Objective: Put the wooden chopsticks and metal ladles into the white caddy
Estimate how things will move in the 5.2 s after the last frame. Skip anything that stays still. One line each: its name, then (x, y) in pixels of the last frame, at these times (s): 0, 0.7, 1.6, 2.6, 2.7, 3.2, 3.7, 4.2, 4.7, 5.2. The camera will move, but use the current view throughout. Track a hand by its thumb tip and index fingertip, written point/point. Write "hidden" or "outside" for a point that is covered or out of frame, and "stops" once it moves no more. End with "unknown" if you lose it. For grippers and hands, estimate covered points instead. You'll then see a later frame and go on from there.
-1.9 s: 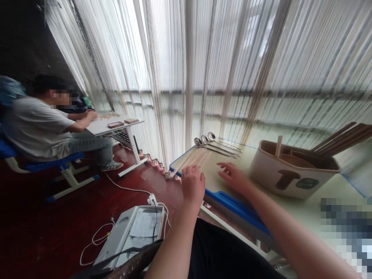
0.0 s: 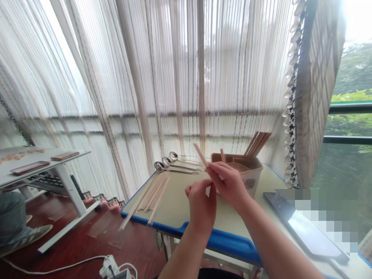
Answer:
pair of light wooden chopsticks: (203, 160) (262, 144) (228, 157) (233, 155) (235, 155) (237, 156) (229, 161) stops
pair of light wooden chopsticks: (159, 198) (159, 198) (159, 198) (159, 198) (159, 198) (159, 198) (159, 198) (159, 198) (160, 201) (184, 191)
left hand: (213, 185)/(216, 184) (222, 165)/(223, 156) (224, 163)/(224, 160) (226, 162)/(226, 157) (227, 162)/(228, 158) (225, 161)/(227, 158) (216, 160)/(210, 151) (181, 190)/(180, 186) (178, 193)/(174, 190) (180, 193)/(180, 192)
right hand: (210, 171)/(204, 168) (259, 152)/(256, 146) (229, 162)/(226, 164) (230, 161)/(225, 161) (231, 160)/(226, 160) (230, 161)/(225, 162) (230, 162)/(230, 154) (197, 184)/(195, 181) (197, 181)/(194, 184) (199, 180)/(196, 179)

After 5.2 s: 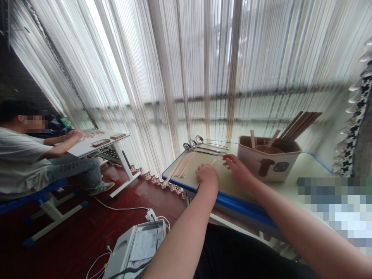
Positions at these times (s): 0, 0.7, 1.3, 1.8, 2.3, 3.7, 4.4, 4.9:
pair of light wooden chopsticks: (273, 139) (273, 139) (273, 139) hidden hidden (305, 141) (266, 133) (265, 132)
pair of light wooden chopsticks: (210, 167) (232, 154) (255, 140) (322, 124) (298, 122) (258, 140) (258, 135) (260, 133)
left hand: (207, 168)/(207, 168) (219, 162)/(217, 157) (237, 161)/(236, 161) (266, 144)/(261, 134) (258, 138)/(253, 138) (254, 142)/(251, 140) (254, 141)/(254, 141) (256, 140)/(256, 137)
right hand: (226, 158)/(223, 158) (233, 155)/(229, 153) (257, 141)/(252, 139) (302, 132)/(295, 126) (285, 134)/(280, 132) (297, 146)/(307, 133) (265, 139)/(260, 138) (265, 137)/(260, 137)

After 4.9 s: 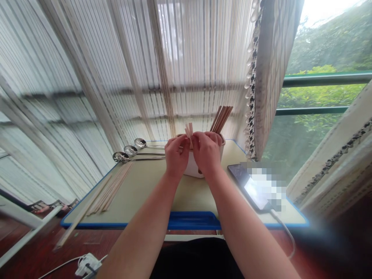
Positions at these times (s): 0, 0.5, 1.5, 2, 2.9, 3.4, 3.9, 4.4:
pair of light wooden chopsticks: hidden hidden hidden (123, 179) (134, 172) (137, 162) (198, 131) (210, 134)
left hand: (188, 140)/(188, 136) (186, 141)/(185, 139) (127, 188)/(128, 183) (123, 189)/(128, 186) (128, 182)/(128, 183) (131, 179)/(132, 177) (181, 154)/(182, 146) (188, 148)/(179, 138)
right hand: (194, 137)/(191, 136) (193, 142)/(188, 140) (159, 183)/(155, 175) (161, 183)/(157, 177) (159, 180)/(157, 179) (157, 177)/(156, 175) (188, 149)/(185, 144) (220, 132)/(214, 131)

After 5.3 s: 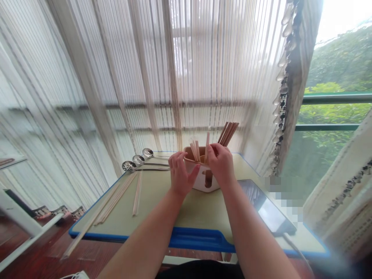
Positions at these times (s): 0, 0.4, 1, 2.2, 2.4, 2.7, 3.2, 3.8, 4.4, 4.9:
pair of light wooden chopsticks: (208, 147) (199, 151) (198, 151) (195, 153) (195, 153) hidden hidden hidden hidden hidden
pair of light wooden chopsticks: (138, 194) (138, 194) (138, 194) (139, 189) (143, 186) (148, 177) (167, 135) (189, 123) (192, 136) (187, 139)
left hand: (198, 165)/(188, 154) (202, 170)/(191, 153) (196, 168)/(189, 154) (134, 198)/(138, 195) (135, 196)/(140, 194) (136, 194)/(140, 192) (161, 150)/(162, 150) (184, 139)/(184, 139) (186, 146)/(187, 146) (179, 146)/(180, 146)
right hand: (213, 145)/(209, 148) (204, 154)/(202, 154) (204, 153)/(200, 154) (157, 200)/(160, 206) (156, 181)/(153, 184) (157, 133)/(158, 139) (203, 114)/(199, 115) (189, 115)/(186, 118) (188, 127)/(190, 130) (185, 135)/(186, 136)

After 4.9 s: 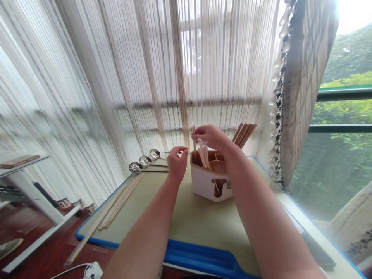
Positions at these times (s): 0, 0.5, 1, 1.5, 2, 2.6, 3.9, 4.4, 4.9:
pair of light wooden chopsticks: hidden (123, 201) (123, 201) (106, 220) (120, 196) (146, 172) (156, 175) (152, 166) (182, 129)
left hand: (185, 149)/(187, 149) (184, 148)/(185, 149) (167, 151)/(165, 147) (129, 195)/(131, 192) (130, 199)/(134, 197) (141, 186)/(144, 182) (160, 192)/(158, 189) (154, 189)/(154, 189) (173, 162)/(174, 162)
right hand: (192, 137)/(193, 139) (190, 137)/(190, 136) (193, 111)/(189, 103) unknown

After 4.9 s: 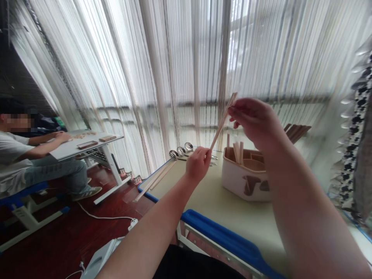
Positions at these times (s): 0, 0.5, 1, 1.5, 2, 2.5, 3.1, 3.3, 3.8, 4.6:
pair of light wooden chopsticks: (222, 124) (252, 117) (231, 133) (227, 142) stops
pair of light wooden chopsticks: (163, 175) (163, 175) (163, 175) (163, 175) (163, 175) (163, 175) (163, 175) (163, 175) (163, 175) (173, 179)
left hand: (209, 152)/(209, 153) (217, 148)/(216, 148) (214, 154)/(215, 155) (217, 155)/(217, 154) (217, 154)/(217, 155) (217, 154)/(218, 154) (213, 154)/(214, 153) (211, 156)/(212, 154) (183, 165)/(181, 162) (176, 173)/(177, 174)
right hand: (228, 111)/(229, 111) (256, 105)/(252, 106) (231, 126)/(231, 127) (227, 132)/(228, 136) (227, 133)/(227, 135) (230, 130)/(231, 130) (239, 117)/(237, 114) (242, 105)/(238, 100) (198, 130)/(197, 127) (195, 145)/(194, 144)

